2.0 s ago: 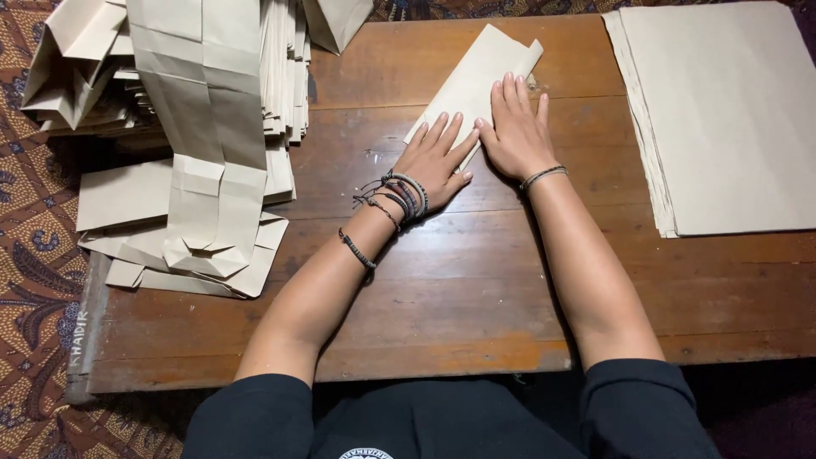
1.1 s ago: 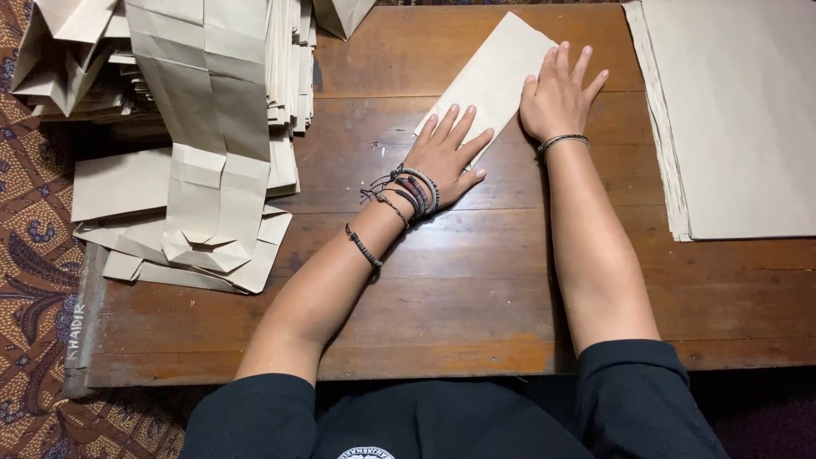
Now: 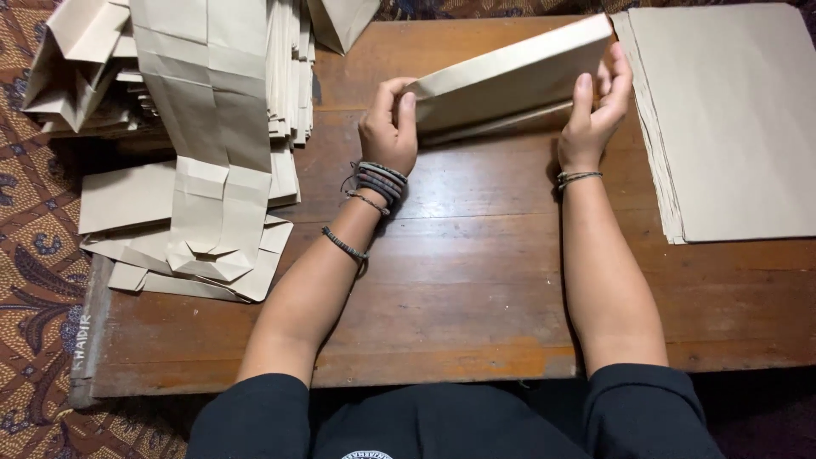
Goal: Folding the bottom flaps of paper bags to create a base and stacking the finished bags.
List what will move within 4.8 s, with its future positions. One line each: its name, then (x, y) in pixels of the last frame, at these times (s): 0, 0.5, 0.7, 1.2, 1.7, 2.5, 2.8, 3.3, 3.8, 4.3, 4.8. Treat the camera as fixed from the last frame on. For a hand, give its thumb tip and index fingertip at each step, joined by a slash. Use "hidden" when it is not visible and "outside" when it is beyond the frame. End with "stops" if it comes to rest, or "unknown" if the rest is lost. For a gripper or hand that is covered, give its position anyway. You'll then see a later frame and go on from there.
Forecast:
folded beige paper bag: (505, 84) (484, 123) (477, 123) (470, 134) (448, 123) (440, 117) (440, 118) (441, 117) (442, 117) (440, 119) (431, 153)
left hand: (406, 96)/(414, 85) (424, 119)/(429, 82) (454, 149)/(451, 112) (461, 159)/(444, 147) (457, 149)/(439, 107) (443, 143)/(434, 103) (442, 143)/(433, 103) (442, 144)/(433, 105) (442, 143)/(432, 104) (444, 146)/(434, 107) (473, 177)/(465, 127)
right hand: (588, 75)/(617, 46) (551, 91)/(559, 83) (511, 103)/(527, 86) (470, 130)/(507, 88) (460, 144)/(476, 105) (447, 146)/(465, 104) (441, 151)/(462, 103) (475, 131)/(467, 108) (461, 143)/(470, 107) (458, 149)/(470, 109) (480, 149)/(469, 141)

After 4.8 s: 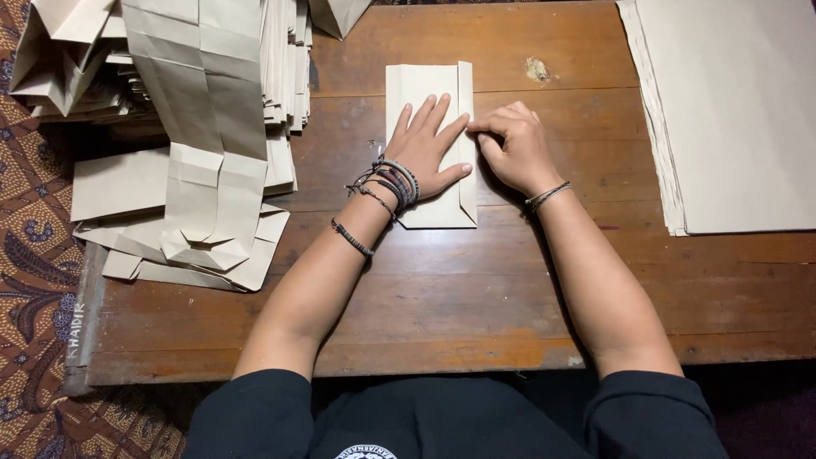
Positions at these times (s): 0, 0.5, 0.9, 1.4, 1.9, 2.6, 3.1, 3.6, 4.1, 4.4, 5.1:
folded beige paper bag: (431, 143) (432, 143) (432, 144) (432, 141) (432, 140) (430, 139) (459, 105) (472, 114) stops
left hand: (474, 167)/(466, 116) (473, 169)/(460, 113) (466, 163)/(461, 111) (467, 156)/(461, 107) (466, 155)/(461, 107) (467, 148)/(457, 103) (433, 144)/(440, 109) (452, 149)/(446, 117) (454, 150)/(446, 119) (453, 147)/(445, 118) (459, 143)/(456, 138)
right hand: (481, 139)/(470, 131) (473, 109)/(463, 98) (474, 93)/(472, 85) (465, 221)/(470, 171) (459, 244)/(456, 189) (455, 246)/(452, 213) (539, 149)/(543, 127) (538, 162)/(533, 145) (564, 149)/(558, 135) (554, 159)/(548, 137) (556, 144)/(549, 138)

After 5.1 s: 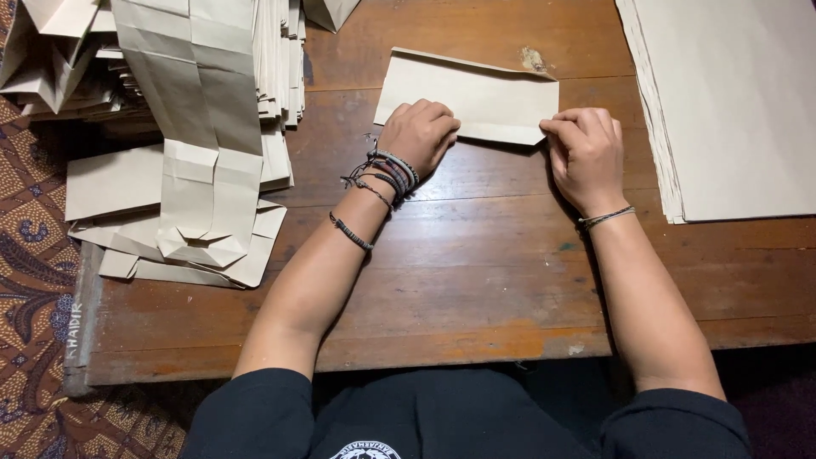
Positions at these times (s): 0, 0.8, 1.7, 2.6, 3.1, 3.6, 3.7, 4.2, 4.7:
folded beige paper bag: (469, 99) (473, 112) (472, 106) (471, 105) (472, 103) (474, 94) (496, 110) (488, 129) (487, 162)
left hand: (456, 134)/(452, 129) (467, 156)/(457, 147) (422, 129)/(416, 133) (415, 119)/(396, 130) (412, 120)/(391, 129) (461, 157)/(435, 152) (494, 198)/(467, 181) (504, 108)/(494, 54) (505, 148)/(496, 92)
right hand: (553, 133)/(545, 127) (532, 147)/(527, 144) (536, 135)/(540, 139) (532, 125)/(556, 137) (534, 124)/(557, 135) (548, 112)/(547, 111) (528, 119)/(541, 99) (513, 135)/(538, 102) (516, 130)/(536, 100)

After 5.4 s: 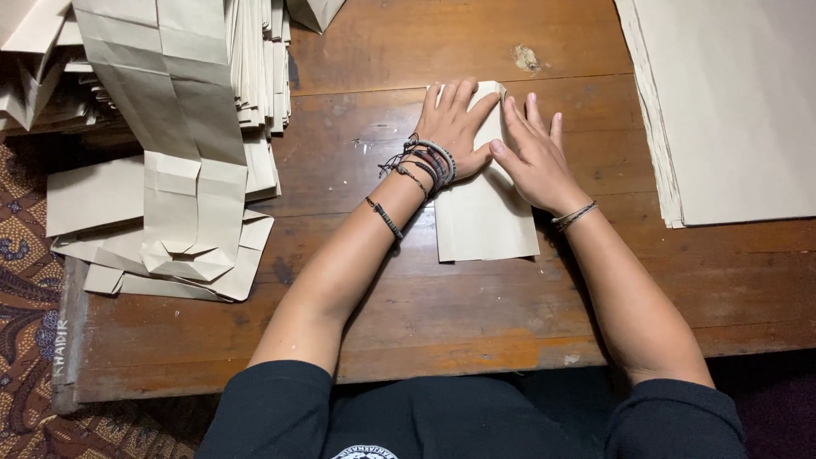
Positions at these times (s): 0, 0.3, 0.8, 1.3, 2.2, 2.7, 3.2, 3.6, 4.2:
folded beige paper bag: (478, 170) (479, 169) (481, 167) (479, 168) (468, 165) (456, 149) (446, 140) stops
left hand: (499, 140)/(495, 96) (498, 140)/(497, 90) (500, 138)/(494, 89) (490, 106)/(502, 72) (495, 120)/(496, 83) (488, 122)/(475, 75) (468, 110)/(461, 70) stops
right hand: (492, 141)/(506, 97) (492, 141)/(505, 100) (492, 140)/(505, 100) (491, 141)/(501, 99) (456, 206)/(479, 145) (462, 223)/(472, 165) (472, 233)/(468, 175) (474, 236)/(471, 177) (473, 241)/(472, 178)

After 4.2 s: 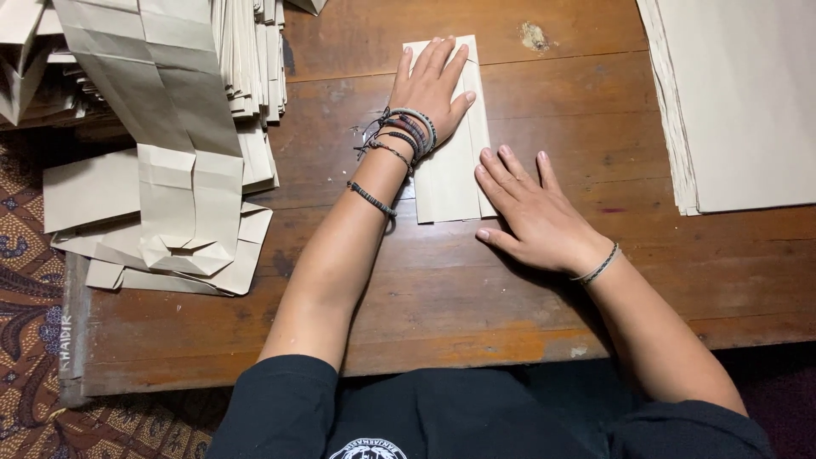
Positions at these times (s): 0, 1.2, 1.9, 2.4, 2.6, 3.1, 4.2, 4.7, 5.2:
right hand: (477, 231)/(476, 166) (510, 236)/(509, 182) (481, 75)/(474, 42) (488, 73)/(480, 39) (490, 74)/(465, 46) (498, 73)/(476, 40) (489, 69)/(475, 41) (480, 87)/(469, 54) (475, 91)/(468, 51)

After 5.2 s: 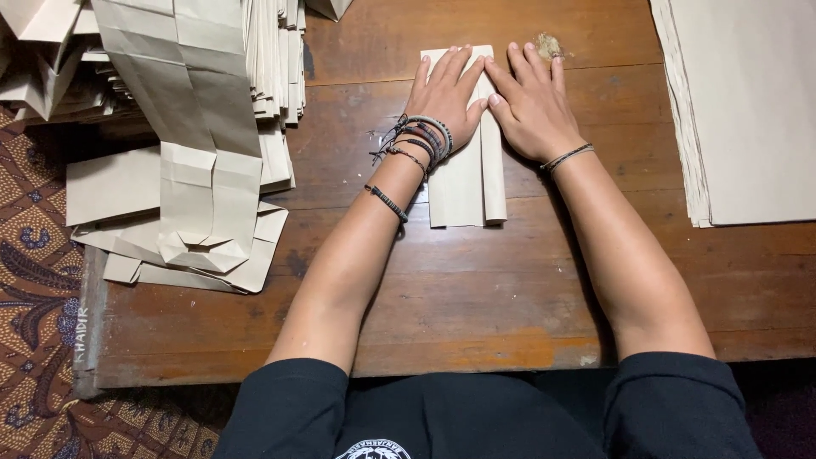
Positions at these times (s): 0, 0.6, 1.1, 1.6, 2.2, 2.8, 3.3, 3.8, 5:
right hand: (492, 97)/(486, 58) (496, 116)/(489, 81) (499, 160)/(489, 124) (500, 171)/(491, 132) (508, 224)/(498, 181) (515, 257)/(507, 209) (514, 159)/(517, 118) (488, 79)/(489, 50) (498, 77)/(489, 50)

